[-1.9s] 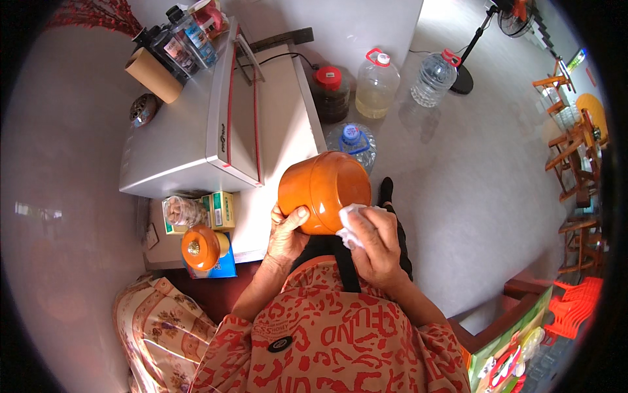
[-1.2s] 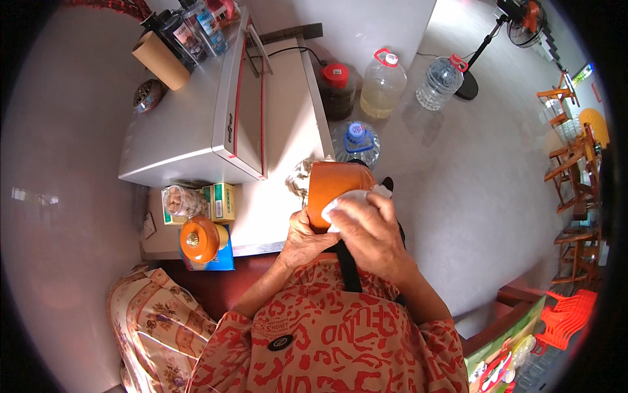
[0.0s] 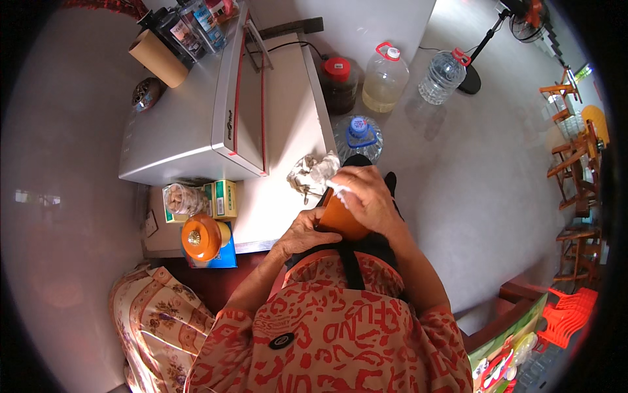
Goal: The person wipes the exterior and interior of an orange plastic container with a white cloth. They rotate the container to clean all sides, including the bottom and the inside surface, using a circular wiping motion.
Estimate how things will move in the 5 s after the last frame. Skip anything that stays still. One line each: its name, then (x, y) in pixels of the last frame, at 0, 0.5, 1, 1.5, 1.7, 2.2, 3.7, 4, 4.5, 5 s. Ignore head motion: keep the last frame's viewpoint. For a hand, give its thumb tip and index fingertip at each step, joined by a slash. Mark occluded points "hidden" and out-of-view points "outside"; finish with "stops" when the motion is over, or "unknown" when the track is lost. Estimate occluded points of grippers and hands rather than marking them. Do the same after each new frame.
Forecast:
orange plastic container: (344, 210) (347, 193) (347, 191) (343, 184) (339, 184) (338, 187) (346, 188) (344, 190) (338, 192) (337, 183)
white wiping cloth: (341, 190) (347, 189) (353, 177) (353, 198) (361, 187) (370, 177) (343, 172) (337, 181) (330, 180) (345, 197)
left hand: (342, 234)/(344, 221) (346, 222)/(350, 214) (346, 215)/(349, 201) (335, 213)/(336, 199) (332, 211)/(329, 194) (323, 205)/(323, 185) (342, 219)/(345, 207) (342, 216)/(345, 207) (347, 227)/(347, 217) (336, 242)/(334, 224)
right hand: (347, 192)/(337, 179) (347, 205)/(338, 190) (362, 175)/(353, 159) (345, 217)/(339, 204) (367, 197)/(358, 180) (376, 186)/(372, 163) (350, 177)/(340, 162) (343, 191)/(330, 178) (333, 183)/(320, 166) (334, 231)/(322, 214)

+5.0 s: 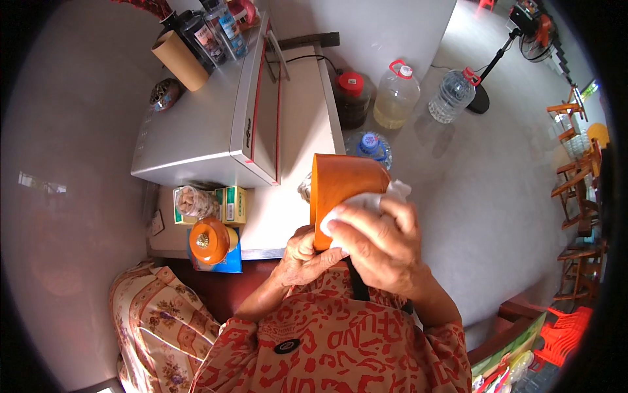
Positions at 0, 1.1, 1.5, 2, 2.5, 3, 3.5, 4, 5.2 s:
orange plastic container: (349, 196) (336, 205) (331, 196) (343, 202) (345, 197) (348, 215) (342, 202) (345, 220) (345, 208)
white wiping cloth: (358, 209) (370, 190) (371, 208) (352, 197) (344, 216) (328, 188) (342, 217) (347, 201) (351, 195)
left hand: (346, 253)/(344, 235) (319, 226)/(320, 201) (306, 210)/(308, 188) (338, 222)/(335, 200) (278, 201)/(334, 191) (295, 200)/(326, 188) (302, 190)/(331, 181) (323, 197)/(338, 199) (329, 201)/(345, 203)
right hand: (345, 241)/(336, 224) (379, 191)/(367, 169) (374, 221)/(369, 196) (356, 201)/(354, 182) (333, 249)/(322, 233) (329, 188)/(329, 175) (335, 248)/(326, 233) (354, 196)/(348, 183) (354, 192)/(350, 180)

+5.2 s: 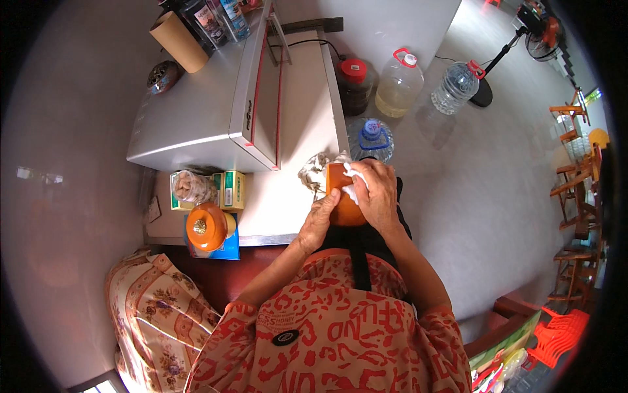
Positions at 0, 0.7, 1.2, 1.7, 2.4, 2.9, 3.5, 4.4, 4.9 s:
orange plastic container: (347, 195) (339, 196) (339, 191) (344, 193) (341, 184) (345, 176) (342, 189) (325, 166) (333, 169)
white wiping cloth: (354, 182) (361, 183) (366, 182) (364, 185) (375, 198) (341, 191) (355, 169) (358, 164) (373, 184)
left hand: (331, 188)/(347, 189) (310, 183)/(328, 179) (299, 177)/(320, 170) (302, 177)/(324, 167) (297, 170)/(322, 162) (302, 171)/(336, 168) (305, 174)/(335, 163) (284, 163)/(321, 147) (284, 160)/(327, 146)
right hand: (357, 179)/(354, 166) (367, 181)/(360, 165) (372, 194)/(363, 174) (369, 182)/(366, 158) (374, 207)/(382, 180) (328, 218)/(322, 201) (358, 168)/(355, 150) (354, 179)/(350, 160) (371, 195)/(366, 183)

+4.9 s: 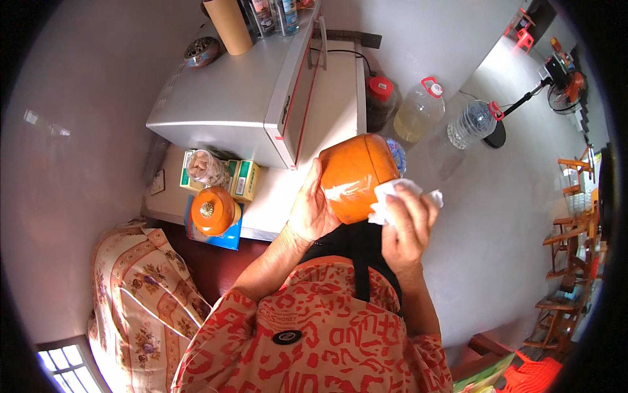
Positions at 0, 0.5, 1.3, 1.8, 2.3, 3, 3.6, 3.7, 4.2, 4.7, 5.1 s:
orange plastic container: (358, 179) (357, 181) (372, 205) (363, 197) (357, 181) (356, 177) (360, 186) (358, 189) (360, 200) (364, 220) (365, 223)
white wiping cloth: (394, 199) (379, 178) (360, 174) (381, 181) (365, 198) (383, 200) (391, 207) (397, 207) (404, 202) (402, 216) (373, 209)
left hand: (314, 160)/(356, 156) (318, 156)/(356, 154) (356, 193)/(370, 194) (348, 184)/(359, 181) (328, 166)/(345, 166) (316, 164)/(337, 158) (318, 175)/(340, 169) (315, 177)/(337, 171) (317, 182)/(340, 178) (327, 197)/(351, 192) (327, 202)/(347, 195)
right hand: (390, 210)/(389, 198) (377, 185)/(376, 165) (369, 182)/(360, 170) (389, 177)/(382, 162) (348, 209)/(352, 193) (380, 203)/(401, 181) (372, 218)/(389, 201) (385, 219)/(401, 196) (408, 211)/(409, 187) (401, 226)/(402, 202) (357, 229)/(362, 206)

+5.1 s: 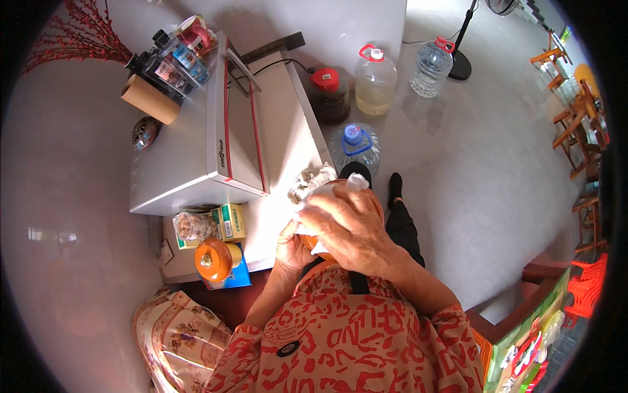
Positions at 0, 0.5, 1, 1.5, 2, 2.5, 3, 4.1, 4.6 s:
white wiping cloth: (322, 209) (371, 211) (339, 208) (363, 202) (363, 210) (338, 216) (361, 205) (365, 210) (365, 201)
left hand: (291, 216)/(312, 202) (287, 210)/(312, 191) (300, 218)/(320, 196) (302, 216)/(322, 195) (295, 208)/(314, 191) (305, 221)/(317, 201) (327, 238)/(334, 222) (350, 255)/(355, 239) (300, 220)/(309, 195)
right hand: (316, 234)/(307, 212) (371, 215)/(373, 182) (345, 224)/(333, 204) (367, 202)/(359, 176) (365, 219)/(364, 192) (336, 235)/(327, 220) (366, 201)/(353, 188) (363, 208)/(362, 193) (367, 201)/(363, 182)

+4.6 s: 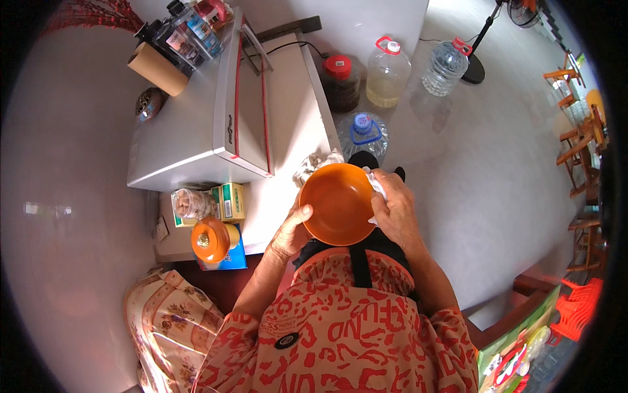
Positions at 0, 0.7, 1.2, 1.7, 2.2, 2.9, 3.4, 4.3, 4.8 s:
orange plastic container: (338, 203) (326, 195) (321, 187) (324, 175) (325, 175) (344, 197) (352, 209) (345, 201) (340, 193)
white wiping cloth: (376, 192) (381, 194) (383, 201) (387, 170) (376, 190) (380, 162) (384, 172) (393, 191) (371, 153)
left hand: (308, 206)/(317, 180) (290, 207)/(315, 173) (277, 201)/(299, 173) (298, 201)/(276, 159) (300, 200)/(279, 159) (318, 214)/(304, 161) (323, 218)/(323, 168) (321, 212)/(310, 164) (320, 210)/(298, 162)
right hand: (378, 192)/(375, 172) (391, 201)/(382, 165) (373, 169)/(359, 159) (389, 165)/(386, 143) (370, 194)/(370, 180) (374, 163)/(376, 146) (378, 176)/(379, 159) (385, 194)/(392, 179) (370, 159)/(373, 144)

